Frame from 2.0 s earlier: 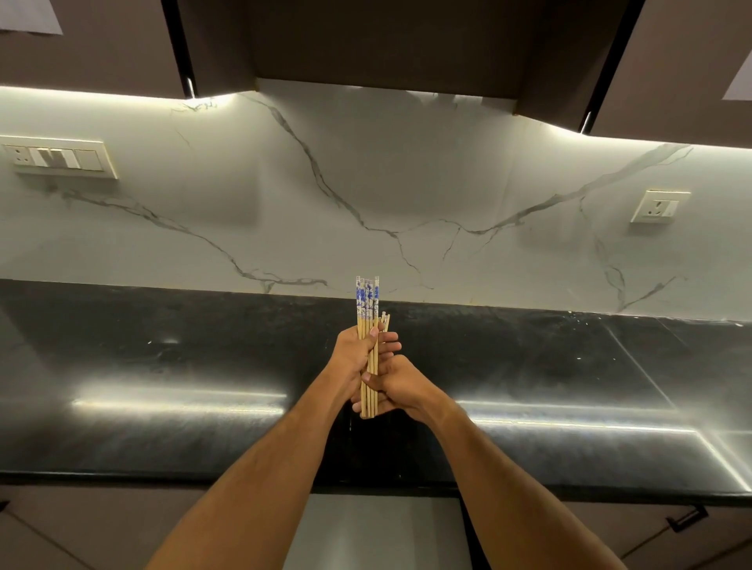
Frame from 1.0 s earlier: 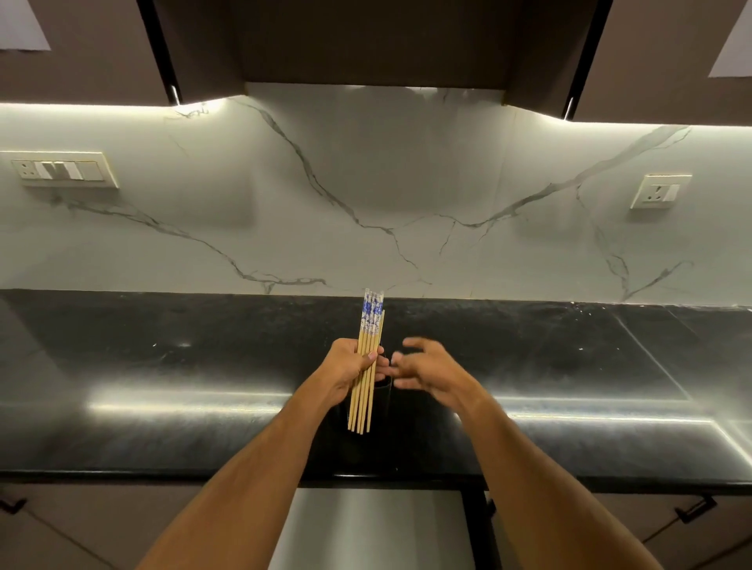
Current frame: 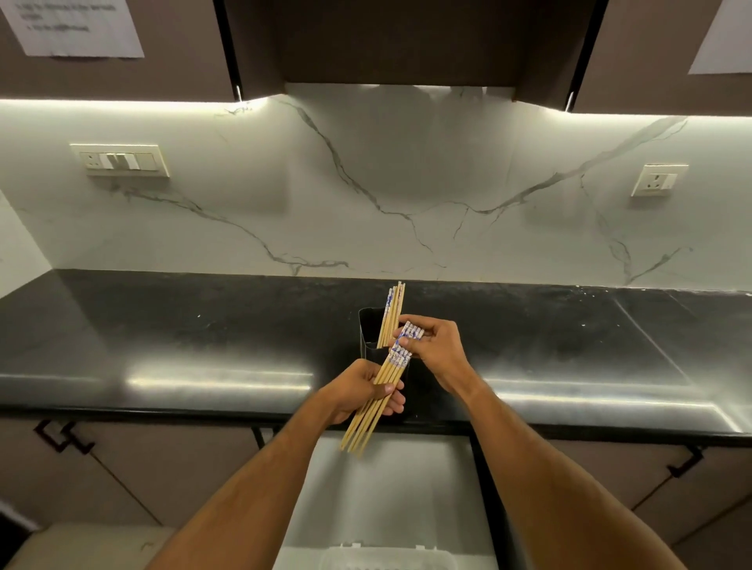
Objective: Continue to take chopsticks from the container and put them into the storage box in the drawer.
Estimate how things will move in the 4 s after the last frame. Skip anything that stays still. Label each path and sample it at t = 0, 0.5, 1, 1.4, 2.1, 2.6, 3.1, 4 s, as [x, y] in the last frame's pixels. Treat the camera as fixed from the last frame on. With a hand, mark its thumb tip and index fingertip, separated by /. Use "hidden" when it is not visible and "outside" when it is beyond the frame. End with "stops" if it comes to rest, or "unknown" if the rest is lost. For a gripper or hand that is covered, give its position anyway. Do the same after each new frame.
bunch of wooden chopsticks with blue-patterned ends: [381, 389] [392, 429] [406, 437] [412, 434] [399, 461] [385, 499] [386, 559] outside
left hand: [392, 387]/[400, 389] [401, 426]/[409, 432] [412, 431]/[420, 439] [419, 429]/[429, 439] [403, 459]/[407, 468] [382, 509]/[388, 498] [357, 560]/[361, 565] outside
right hand: [404, 343]/[401, 320] [420, 380]/[424, 353] [431, 385]/[429, 363] [435, 384]/[433, 365] [434, 410]/[445, 371] [409, 502]/[407, 494] [415, 562]/[411, 563] outside

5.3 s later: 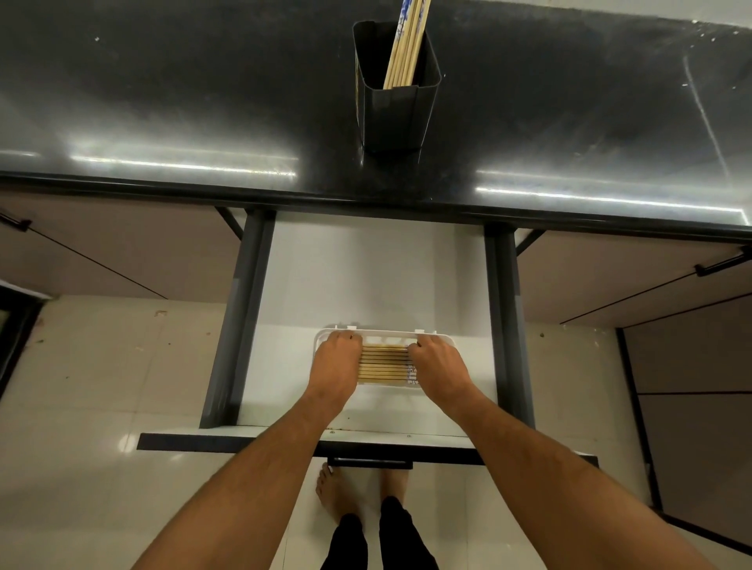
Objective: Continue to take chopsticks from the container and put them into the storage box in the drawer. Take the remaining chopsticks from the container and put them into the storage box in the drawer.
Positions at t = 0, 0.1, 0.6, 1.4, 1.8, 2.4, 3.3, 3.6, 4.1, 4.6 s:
bunch of wooden chopsticks with blue-patterned ends: [404, 47] [404, 47] [404, 47] [404, 47] [404, 47] [404, 47] [413, 29] [407, 40] stops
left hand: [354, 353]/[358, 337] [360, 353]/[360, 333] [353, 337]/[360, 324] [312, 335]/[323, 348] [331, 304]/[319, 296] [388, 77]/[373, 45] outside outside [412, 4]/outside [409, 11]/[409, 4]
right hand: [408, 365]/[409, 346] [407, 368]/[408, 346] [437, 338]/[432, 331] [458, 332]/[446, 351] [449, 306]/[447, 330] [453, 110]/[480, 83] outside [407, 6]/outside stops

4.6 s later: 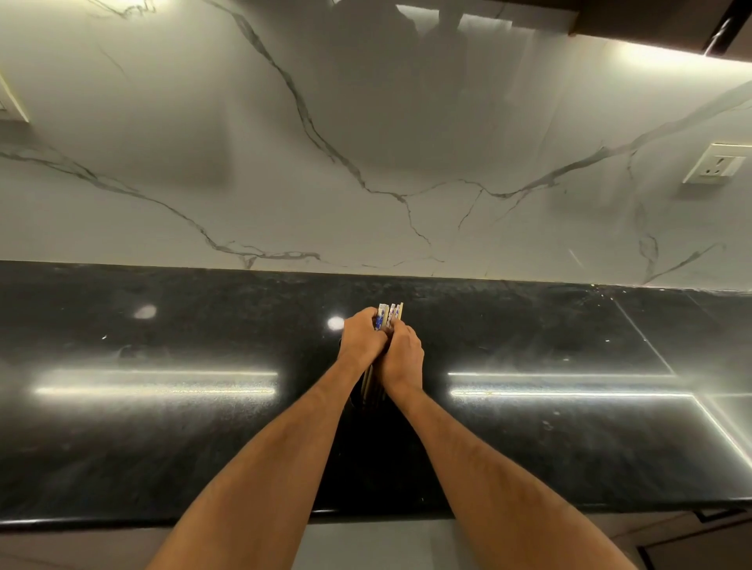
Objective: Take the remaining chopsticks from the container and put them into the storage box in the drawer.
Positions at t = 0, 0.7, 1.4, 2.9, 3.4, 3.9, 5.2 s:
bunch of wooden chopsticks with blue-patterned ends: [381, 346] [379, 345] [376, 352] [388, 363] [400, 372] [389, 379] [376, 342]
left hand: [384, 329]/[383, 322] [379, 329]/[379, 323] [380, 333]/[381, 317] [392, 371]/[403, 371] [401, 384]/[412, 377] [389, 393]/[401, 391] [385, 345]/[390, 335]
right hand: [385, 331]/[386, 324] [382, 334]/[384, 326] [376, 349]/[374, 328] [425, 304]/[419, 306] [408, 313]/[408, 318] [399, 320]/[401, 322] [441, 341]/[461, 332]

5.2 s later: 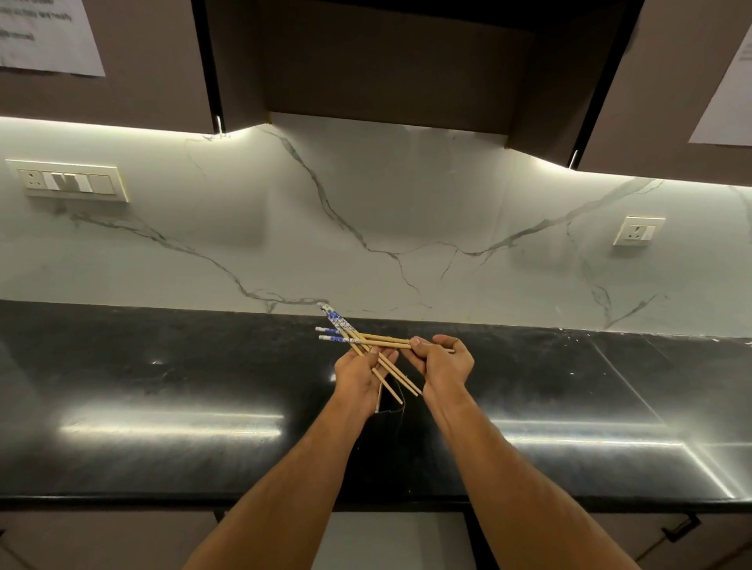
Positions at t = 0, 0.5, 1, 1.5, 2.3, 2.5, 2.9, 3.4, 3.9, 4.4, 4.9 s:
bunch of wooden chopsticks with blue-patterned ends: [371, 349] [365, 342] [371, 332] [383, 328] [398, 374] [398, 380] [406, 386] [418, 400] [408, 439] [373, 530] outside
left hand: [378, 352]/[382, 345] [370, 344]/[374, 334] [376, 334]/[382, 326] [392, 352]/[400, 346] [397, 402]/[405, 399] [398, 395]/[407, 391] [408, 401]/[414, 397] [420, 410]/[426, 406] [413, 448]/[415, 447] [362, 538]/[365, 518] outside
right hand: [416, 345]/[430, 340] [393, 354]/[395, 364] [421, 364]/[377, 368] [412, 366]/[385, 354] [402, 335]/[401, 325] [401, 339]/[399, 329] [409, 347]/[414, 314] [419, 358]/[426, 325] [419, 391]/[433, 356] [392, 502]/[389, 452] outside

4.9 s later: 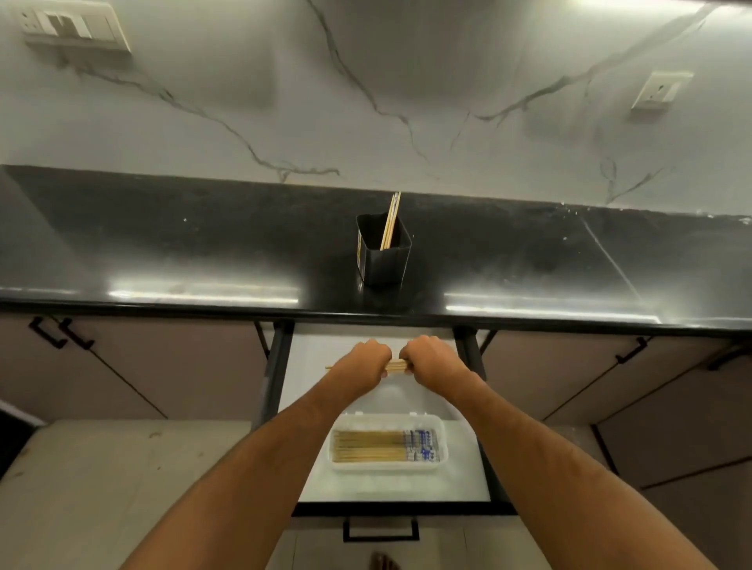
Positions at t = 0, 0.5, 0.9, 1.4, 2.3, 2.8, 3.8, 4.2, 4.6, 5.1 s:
bunch of wooden chopsticks with blue-patterned ends: [394, 367] [389, 417] [384, 433] [381, 440] stops
left hand: [383, 369]/[382, 366] [356, 417]/[361, 423] [356, 436]/[360, 434] [358, 436]/[359, 436] [356, 442]/[362, 422] [364, 442]/[365, 427] [319, 412]/[324, 417] [323, 422]/[331, 437] stops
right hand: [408, 365]/[406, 369] [416, 418]/[414, 426] [420, 434]/[410, 437] [405, 440]/[403, 432] [405, 446]/[404, 426] [402, 447]/[402, 430] [459, 422]/[452, 423] [449, 427]/[442, 432] stops

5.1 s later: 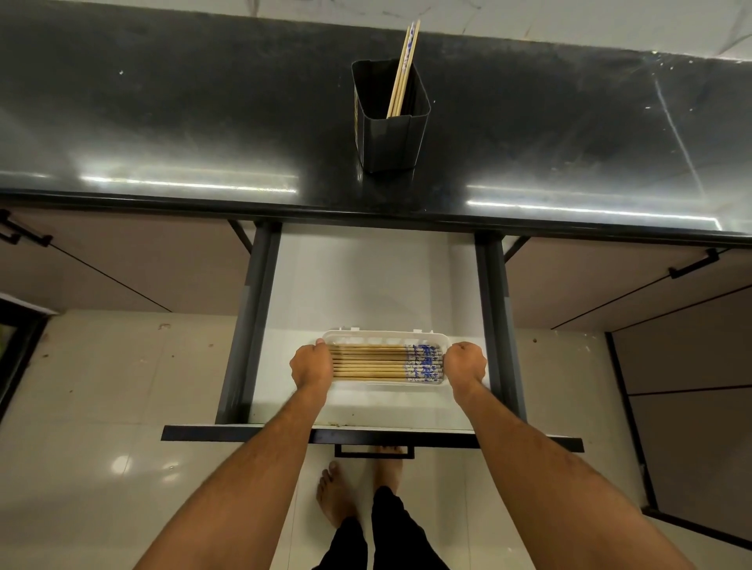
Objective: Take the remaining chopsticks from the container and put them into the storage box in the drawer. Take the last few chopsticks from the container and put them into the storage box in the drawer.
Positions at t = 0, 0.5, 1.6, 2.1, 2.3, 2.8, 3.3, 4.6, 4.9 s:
few wooden chopsticks with blue-patterned ends: [402, 73] [402, 73] [402, 73] [402, 73] [402, 73] [402, 79] [409, 60] outside outside
left hand: [316, 340]/[326, 355] [330, 316]/[323, 318] [410, 9]/outside outside [413, 0]/outside [400, 60]/[387, 37] [403, 34]/[401, 24] outside outside
right hand: [456, 348]/[449, 352] [449, 318]/[449, 327] [470, 21]/outside outside [435, 7]/outside [403, 42]/[408, 39] [407, 9]/outside outside outside

